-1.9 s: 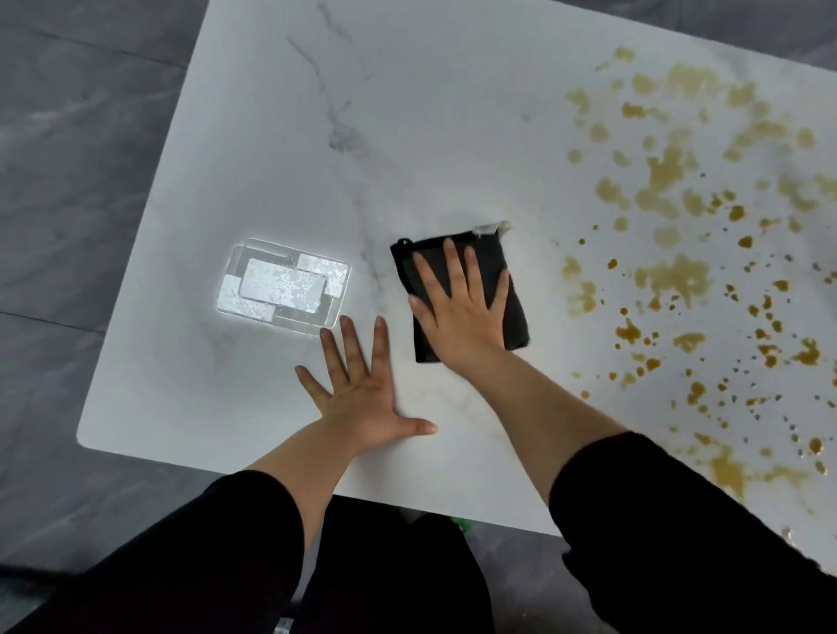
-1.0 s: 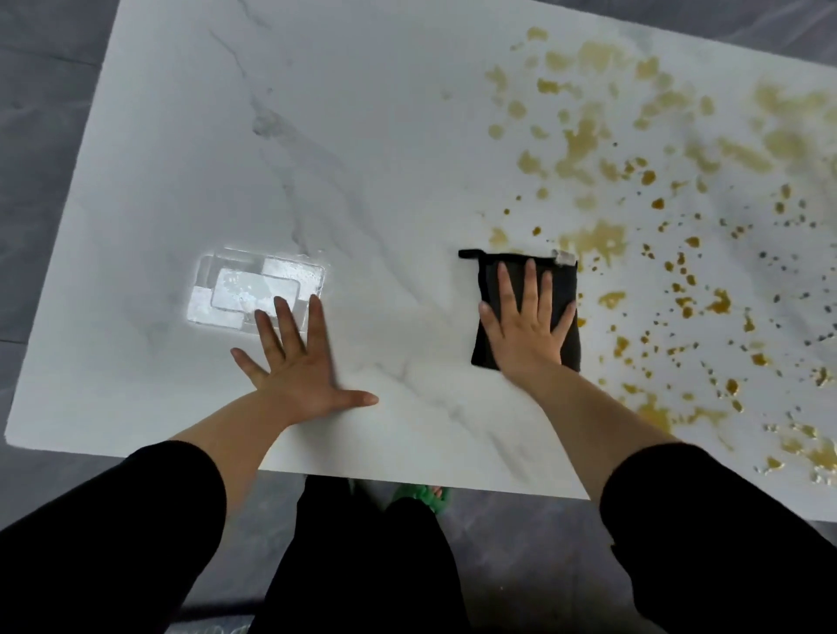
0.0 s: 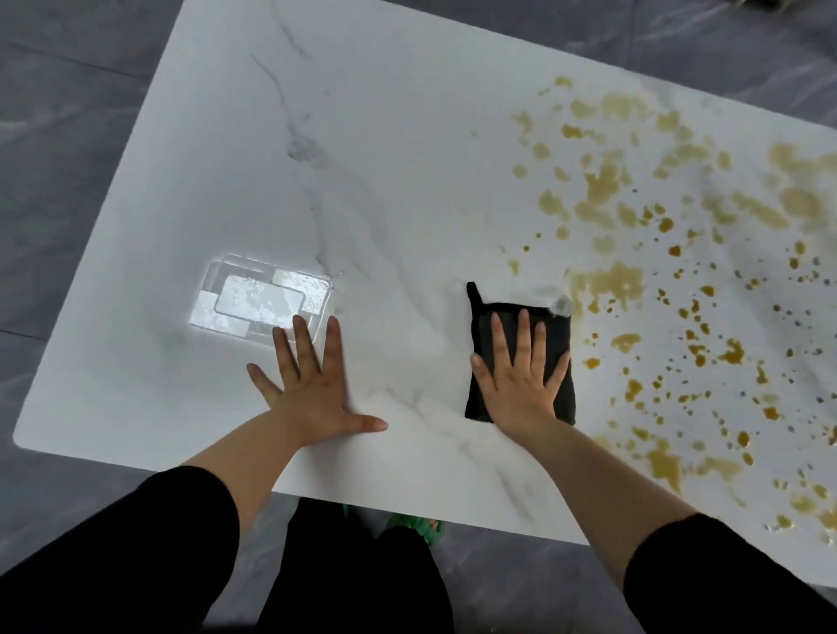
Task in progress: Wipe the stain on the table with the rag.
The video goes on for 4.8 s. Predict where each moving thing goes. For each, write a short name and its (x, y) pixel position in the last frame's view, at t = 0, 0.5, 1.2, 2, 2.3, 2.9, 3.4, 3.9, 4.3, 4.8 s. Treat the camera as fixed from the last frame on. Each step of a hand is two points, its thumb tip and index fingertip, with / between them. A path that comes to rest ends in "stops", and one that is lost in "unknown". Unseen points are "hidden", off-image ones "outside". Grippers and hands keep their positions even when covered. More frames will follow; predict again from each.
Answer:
green and dark gray rag: (521, 362) (531, 295) (536, 312) (538, 313) (539, 304) (555, 171) (561, 134) (559, 131) (541, 114) (476, 72)
left hand: (396, 431)/(327, 319) (393, 429)/(327, 317) (451, 300)/(405, 214) (496, 222)/(429, 146) (495, 222)/(431, 140) (494, 223)/(430, 139) (492, 223)/(426, 145) (491, 219)/(424, 143) (490, 219)/(423, 145) (484, 226)/(421, 147)
right hand: (479, 356)/(500, 316) (488, 287)/(511, 252) (490, 303)/(515, 267) (493, 305)/(517, 272) (501, 291)/(519, 266) (514, 159)/(536, 126) (525, 118)/(547, 91) (521, 119)/(543, 87) (503, 104)/(520, 75) (434, 61)/(453, 32)

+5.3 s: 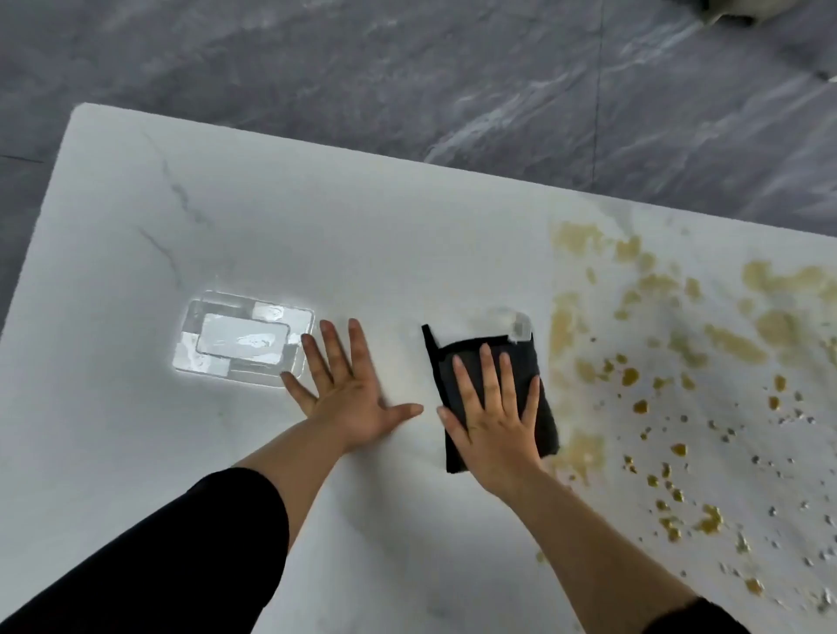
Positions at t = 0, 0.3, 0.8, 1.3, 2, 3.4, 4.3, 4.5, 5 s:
green and dark gray rag: (493, 401) (499, 433) (529, 452) (506, 461) (561, 396) (573, 247) (562, 423) (568, 434) (580, 479)
right hand: (443, 410)/(464, 358) (449, 461)/(478, 417) (542, 431)/(544, 406) (481, 458)/(502, 408) (510, 392)/(533, 350) (525, 248)/(541, 211) (511, 429)/(532, 382) (515, 437)/(534, 391) (527, 484)/(549, 434)

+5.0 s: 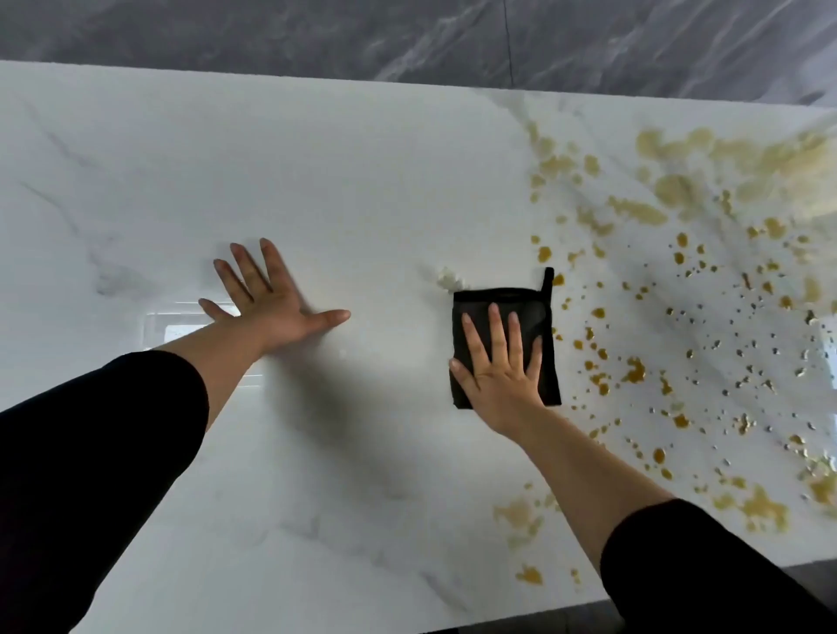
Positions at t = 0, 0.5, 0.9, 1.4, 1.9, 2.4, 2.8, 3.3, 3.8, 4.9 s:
green and dark gray rag: (505, 348) (506, 460) (505, 462) (511, 490) (564, 494) (579, 562) (603, 507) (597, 481) (597, 493) (573, 288)
left hand: (358, 318)/(267, 243) (359, 319)/(266, 242) (435, 470)/(386, 384) (462, 591)/(408, 462) (468, 604)/(414, 466) (469, 602)/(415, 468) (470, 603)/(416, 470) (471, 602)/(414, 467) (465, 595)/(411, 465) (459, 587)/(410, 463)
right hand: (457, 363)/(473, 316) (453, 474)/(468, 423) (452, 480)/(467, 426) (459, 509)/(472, 454) (520, 525)/(521, 467) (533, 590)/(537, 530) (553, 522)/(566, 468) (549, 492)/(562, 440) (547, 503)/(560, 452) (524, 295)/(539, 257)

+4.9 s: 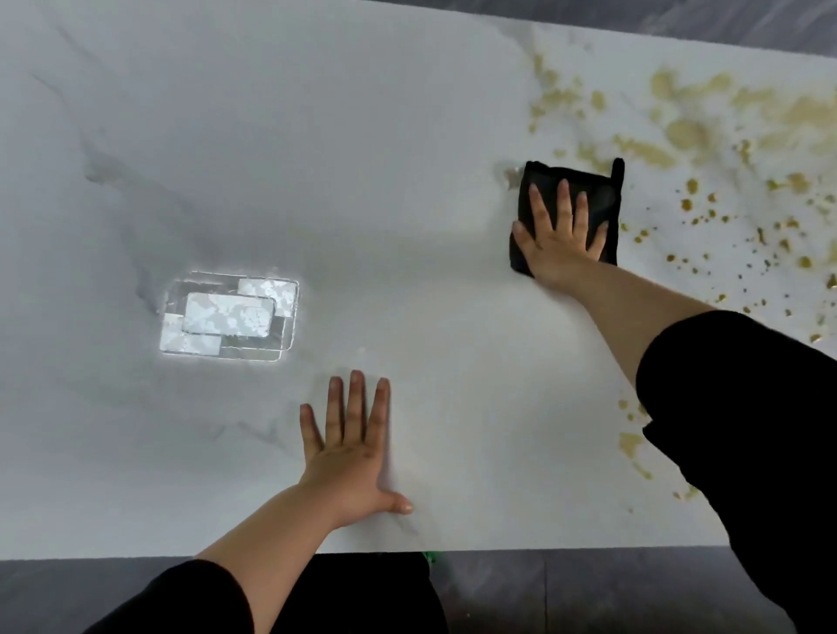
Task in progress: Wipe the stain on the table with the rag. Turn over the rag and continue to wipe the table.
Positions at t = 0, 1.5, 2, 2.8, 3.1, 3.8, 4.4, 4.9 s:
green and dark gray rag: (566, 222) (536, 411) (482, 412) (490, 427) (491, 446) (507, 458) (551, 432) (540, 430)
left hand: (413, 509)/(375, 378) (419, 521)/(378, 380) (416, 513)/(373, 385) (415, 521)/(373, 387) (408, 515)/(375, 387) (418, 523)/(377, 382) (418, 521)/(376, 380) (427, 482)/(380, 375)
right hand: (514, 226)/(534, 189) (493, 447)/(500, 448) (487, 366)/(482, 358) (536, 535)/(513, 534) (498, 578)/(484, 563) (534, 444)/(535, 430) (562, 539)/(548, 507) (491, 429)/(517, 384)

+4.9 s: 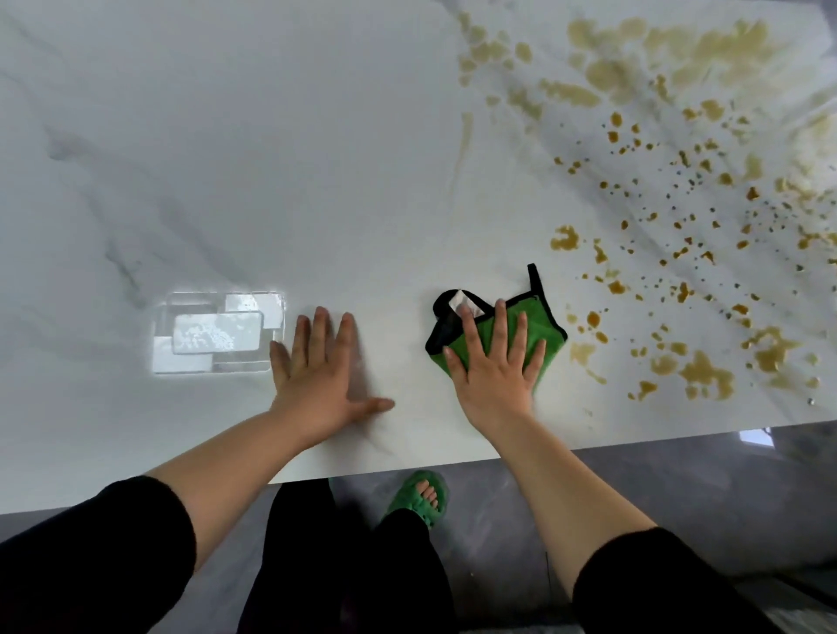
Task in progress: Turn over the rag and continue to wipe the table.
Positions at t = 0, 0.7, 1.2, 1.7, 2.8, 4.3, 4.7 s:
green and dark gray rag: (494, 342) (489, 317) (477, 168) (475, 29) (464, 35) (518, 171) (524, 164)
left hand: (395, 401)/(343, 311) (419, 201)/(376, 112) (409, 211)/(374, 109) (407, 211)/(373, 109) (408, 208)/(372, 105) (412, 208)/(374, 103) (422, 190)/(374, 103)
right hand: (450, 348)/(470, 305) (441, 330)/(464, 291) (428, 169)/(453, 131) (429, 30)/(443, 2) (424, 42)/(428, 7) (549, 164)/(573, 143) (477, 165)/(518, 132)

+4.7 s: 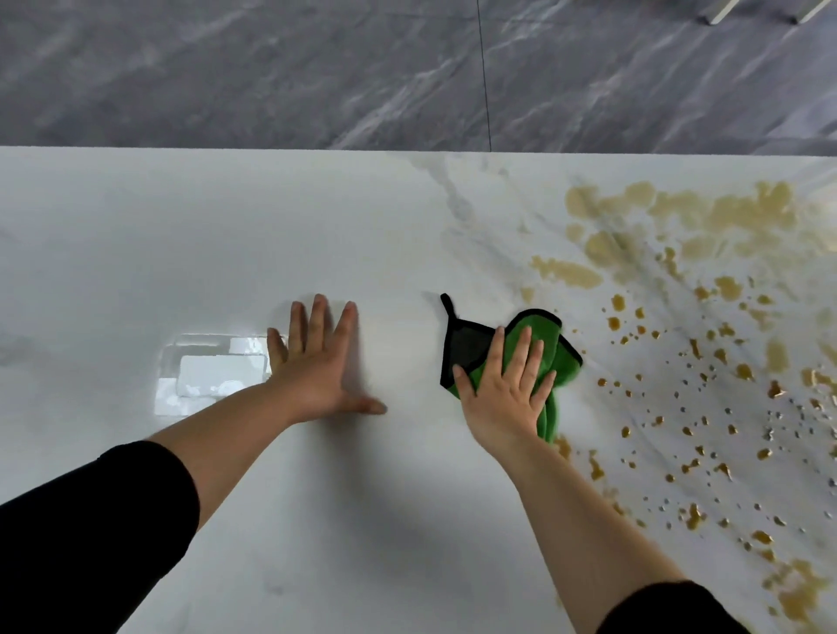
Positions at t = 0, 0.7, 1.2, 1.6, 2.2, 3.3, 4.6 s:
green and dark gray rag: (510, 367) (549, 355) (568, 262) (568, 316) (573, 188) (560, 174) (593, 383)
left hand: (392, 409)/(345, 299) (479, 286)/(408, 232) (492, 299)/(409, 231) (494, 320)/(411, 232) (497, 319)/(411, 234) (496, 317)/(412, 232) (496, 327)/(414, 238)
right hand: (458, 365)/(505, 327) (498, 362)/(537, 321) (520, 270)/(554, 232) (521, 327)/(551, 282) (530, 188)/(555, 157) (529, 177)/(552, 139) (618, 408)/(620, 387)

